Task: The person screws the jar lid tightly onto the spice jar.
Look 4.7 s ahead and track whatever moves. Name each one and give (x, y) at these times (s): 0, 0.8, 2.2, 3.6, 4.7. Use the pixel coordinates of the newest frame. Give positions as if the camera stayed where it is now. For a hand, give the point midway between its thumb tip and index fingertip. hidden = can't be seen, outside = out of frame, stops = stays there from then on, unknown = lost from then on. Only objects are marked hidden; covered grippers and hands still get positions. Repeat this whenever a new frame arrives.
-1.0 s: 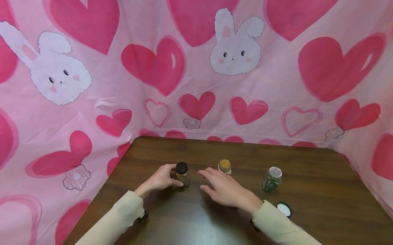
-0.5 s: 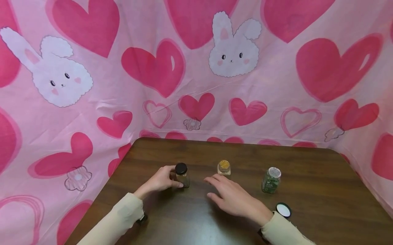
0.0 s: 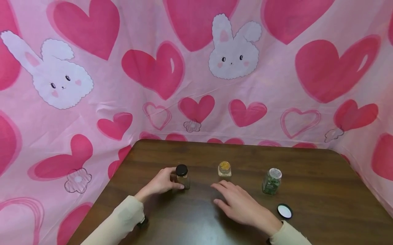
left hand: (184, 183) (175, 178) (217, 182) (221, 180) (221, 180)
right hand: (212, 196) (225, 199) (235, 200) (235, 204) (233, 205)

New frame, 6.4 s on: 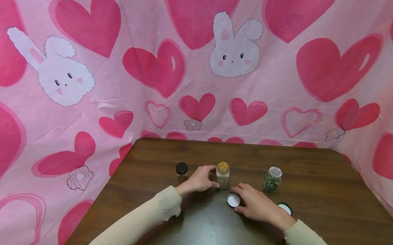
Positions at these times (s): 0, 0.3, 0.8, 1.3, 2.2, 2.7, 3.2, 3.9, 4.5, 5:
silver jar lid with white liner: (233, 200) (233, 200) (235, 200) (236, 193) (239, 184) (240, 181) (242, 179) (243, 174) (239, 171) (237, 168)
right hand: (233, 204) (232, 205) (233, 205) (234, 197) (237, 188) (239, 184) (240, 180) (243, 177) (240, 174) (238, 170)

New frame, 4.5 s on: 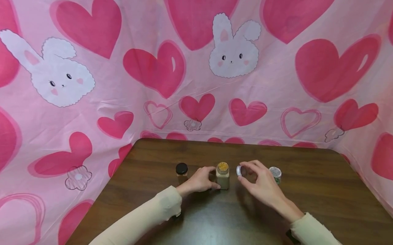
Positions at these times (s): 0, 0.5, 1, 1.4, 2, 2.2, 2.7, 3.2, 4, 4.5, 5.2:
silver jar lid with white liner: (239, 171) (237, 168) (235, 167) (230, 166) (224, 166) stops
right hand: (239, 174) (237, 169) (234, 169) (228, 169) (223, 168) stops

